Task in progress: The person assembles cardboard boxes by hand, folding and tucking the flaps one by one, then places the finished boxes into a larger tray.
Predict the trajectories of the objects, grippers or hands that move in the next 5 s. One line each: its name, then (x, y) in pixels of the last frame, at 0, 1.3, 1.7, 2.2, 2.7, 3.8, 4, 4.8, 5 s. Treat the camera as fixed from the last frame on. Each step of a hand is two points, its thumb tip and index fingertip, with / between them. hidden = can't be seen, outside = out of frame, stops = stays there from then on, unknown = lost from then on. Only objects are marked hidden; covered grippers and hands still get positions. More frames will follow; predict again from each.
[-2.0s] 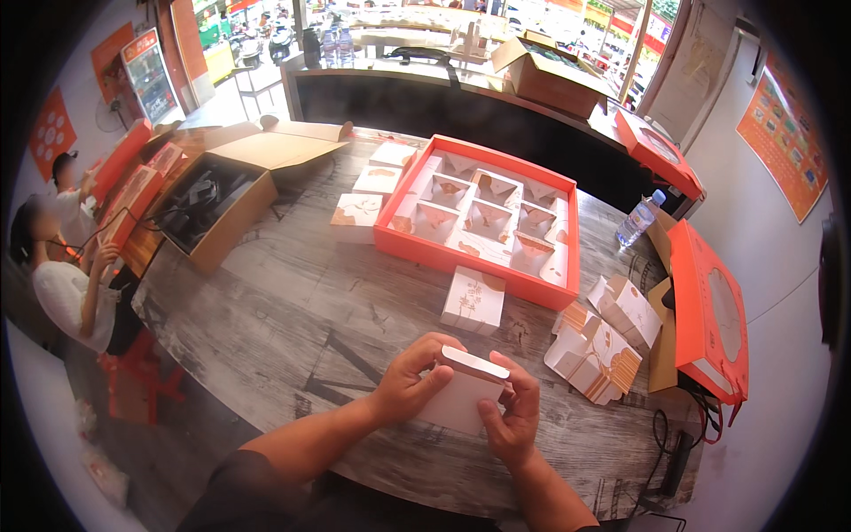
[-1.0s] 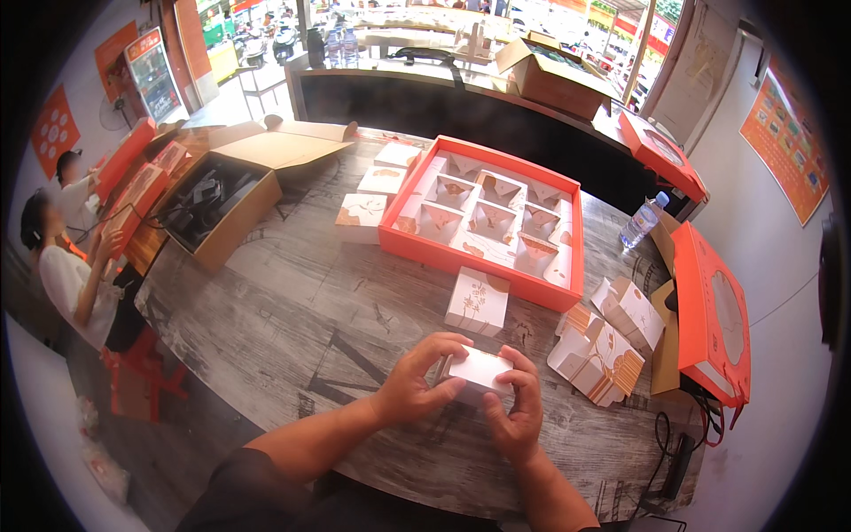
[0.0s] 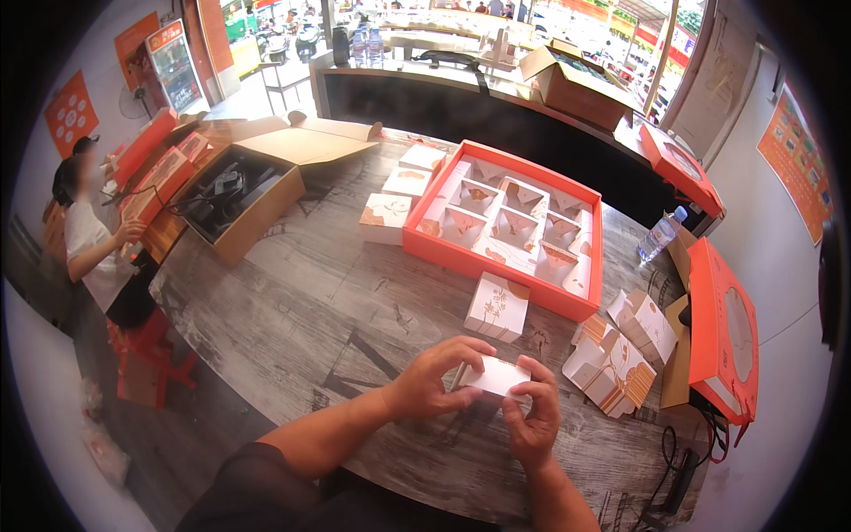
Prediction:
small white box with house illustration: (491, 386) (488, 371) (497, 371) (495, 387) (496, 364) (500, 348) stops
left hand: (477, 393)/(479, 369) (466, 374)/(458, 348) (453, 363)/(453, 340) (457, 407)/(471, 367) (448, 383)/(462, 357) (469, 383)/(473, 328) stops
right hand: (504, 400)/(514, 391) (492, 405)/(526, 357) (496, 404)/(523, 358) (517, 399)/(523, 362) (525, 386)/(536, 360) (597, 363)/(641, 342) (594, 370)/(648, 348) (675, 370)/(667, 357) (678, 371)/(668, 356)

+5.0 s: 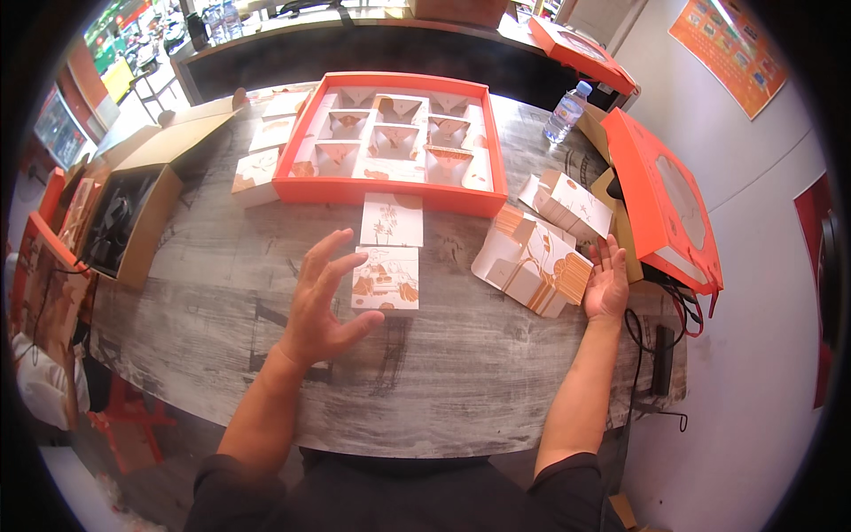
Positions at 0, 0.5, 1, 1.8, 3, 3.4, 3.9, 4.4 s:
small white box with floral sprig print: (569, 206) (574, 211) (380, 236) (385, 297) (413, 330) (409, 353) (408, 353) (401, 347)
left hand: (384, 317)/(363, 255) (378, 311)/(360, 258) (319, 305)/(354, 241) (330, 295)/(372, 280) (400, 354)/(390, 288) (395, 350)/(384, 325) (387, 340)/(381, 306) (383, 336)/(391, 283)
right hand: (624, 249)/(608, 236) (603, 240)/(609, 239) (458, 312)/(451, 315) (457, 322)/(447, 297) (435, 348)/(447, 283) (428, 354)/(434, 321) (433, 351)/(445, 309) (413, 359)/(436, 320)

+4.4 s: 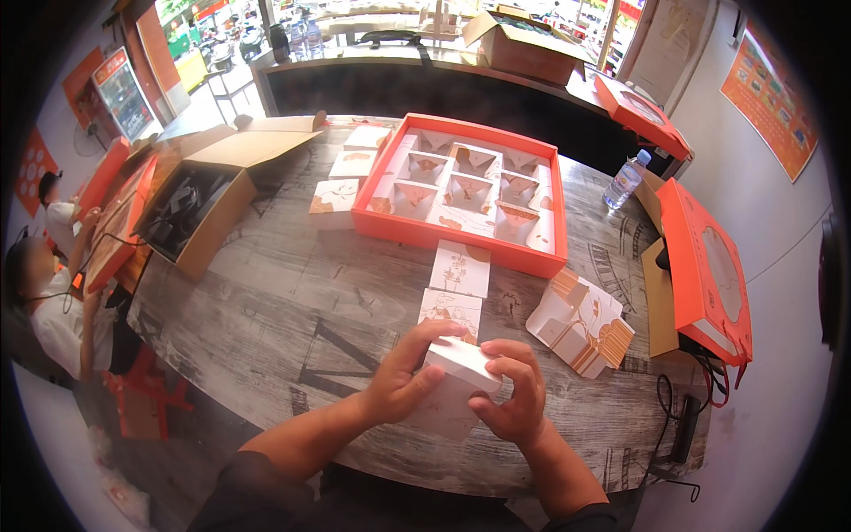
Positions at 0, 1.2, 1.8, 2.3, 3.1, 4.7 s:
small white box with floral sprig print: (455, 386) (455, 393) (455, 390) (447, 390) (460, 403) (448, 412)
left hand: (441, 373)/(455, 327) (450, 387)/(458, 344) (451, 389)/(460, 340) (426, 374)/(457, 339) (441, 371)/(455, 354) (438, 376)/(447, 367)
right hand: (462, 398)/(490, 366) (476, 390)/(494, 379) (479, 388)/(489, 377) (460, 404)/(462, 367) (482, 384)/(480, 355) (465, 401)/(467, 379)

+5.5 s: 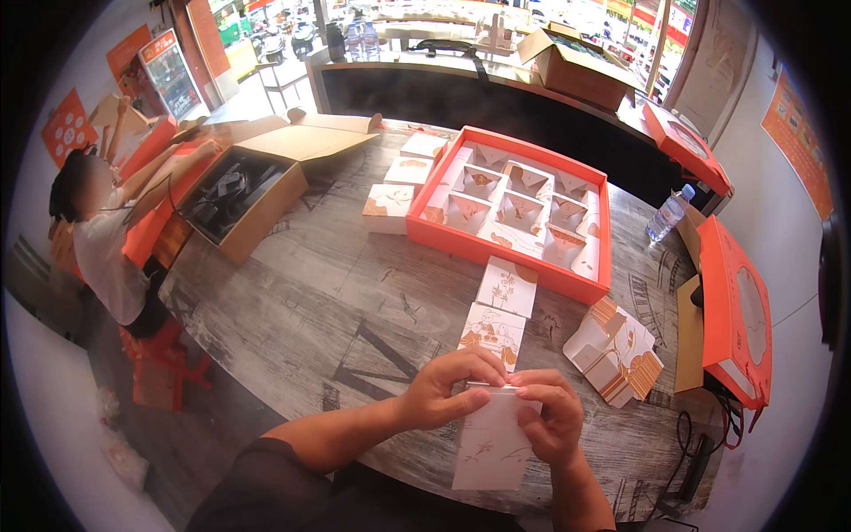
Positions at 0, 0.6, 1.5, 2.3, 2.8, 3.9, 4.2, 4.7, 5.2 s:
small white box with floral sprig print: (493, 432) (525, 415) (527, 390) (520, 363) (521, 354) (495, 390) (496, 391) (501, 392) (493, 388)
left hand: (485, 401)/(497, 385) (489, 456)/(516, 368) (481, 438)/(496, 338) (487, 400)/(489, 335) (482, 391)/(475, 313) (470, 371)/(477, 357) (470, 370)/(477, 333) (485, 393)/(490, 346) (475, 379)/(482, 346)
right hand: (517, 409)/(518, 393) (553, 376)/(538, 360) (528, 411)/(537, 342) (524, 403)/(534, 352) (523, 396)/(549, 346) (504, 409)/(526, 380) (505, 412)/(538, 375) (525, 396)/(535, 385) (511, 404)/(523, 390)

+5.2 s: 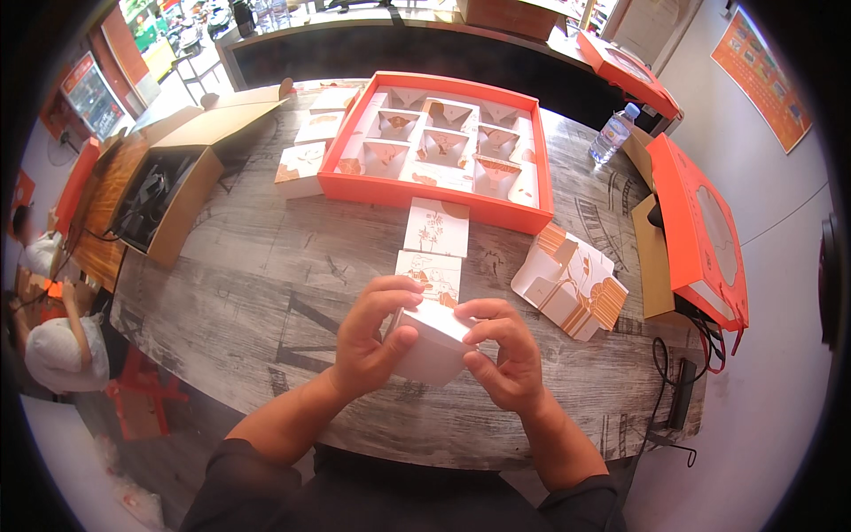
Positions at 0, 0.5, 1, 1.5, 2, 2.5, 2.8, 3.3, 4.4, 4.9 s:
small white box with floral sprig print: (433, 343) (430, 344) (443, 359) (457, 351) (429, 344) (595, 200) (579, 182) (569, 165) stops
small white box with orange striped pattern: (570, 282) (570, 282) (570, 282) (570, 282) (570, 282) (570, 282) (570, 282) (570, 282) (469, 323) (432, 331)
left hand: (413, 336)/(416, 298) (407, 325)/(417, 303) (424, 351)/(430, 319) (435, 420)/(435, 293) (349, 342)/(422, 285) (360, 321)/(423, 323) (400, 327)/(426, 340) (411, 350)/(431, 334) (442, 379)/(442, 302) (374, 300)/(371, 251)
right hand: (462, 357)/(470, 340) (450, 362)/(462, 333) (472, 348)/(470, 322) (492, 327)/(477, 305) (462, 353)/(481, 294) (606, 228)/(598, 219) (592, 187)/(586, 202) (579, 208)/(591, 189) (445, 379)/(528, 280) (487, 343)/(484, 284)

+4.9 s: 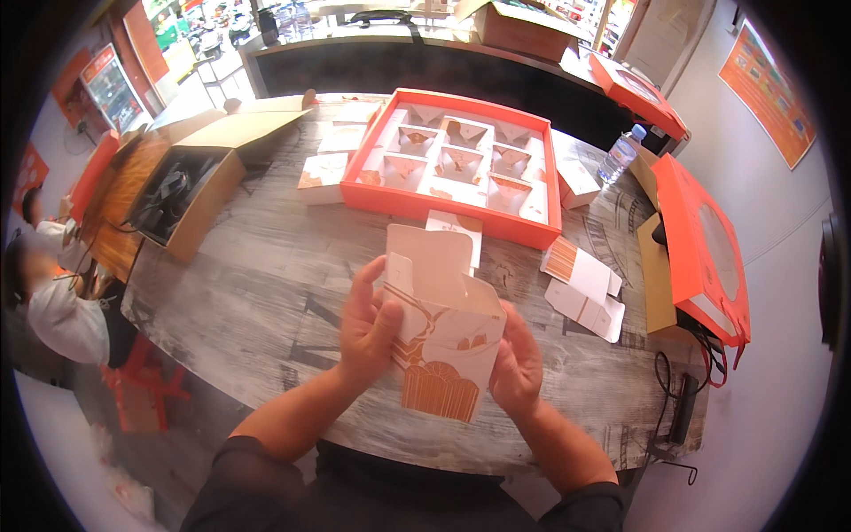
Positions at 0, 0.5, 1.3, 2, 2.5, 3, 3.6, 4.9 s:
small white box with orange striped pattern: (443, 332) (453, 326) (445, 338) (444, 361) (437, 363) (439, 367) (435, 367) (471, 353)
left hand: (390, 302)/(388, 257) (435, 363)/(419, 267) (437, 350)/(437, 313) (423, 342)/(430, 307) (429, 335)/(448, 311) (438, 348)/(452, 316) (429, 347)/(451, 333) (449, 354)/(462, 321)
right hand: (494, 346)/(493, 292) (498, 366)/(507, 302) (494, 377)/(497, 311) (486, 367)/(483, 326) (471, 374)/(485, 334) (479, 356)/(485, 345) (467, 366)/(475, 351) (514, 324)/(485, 304)

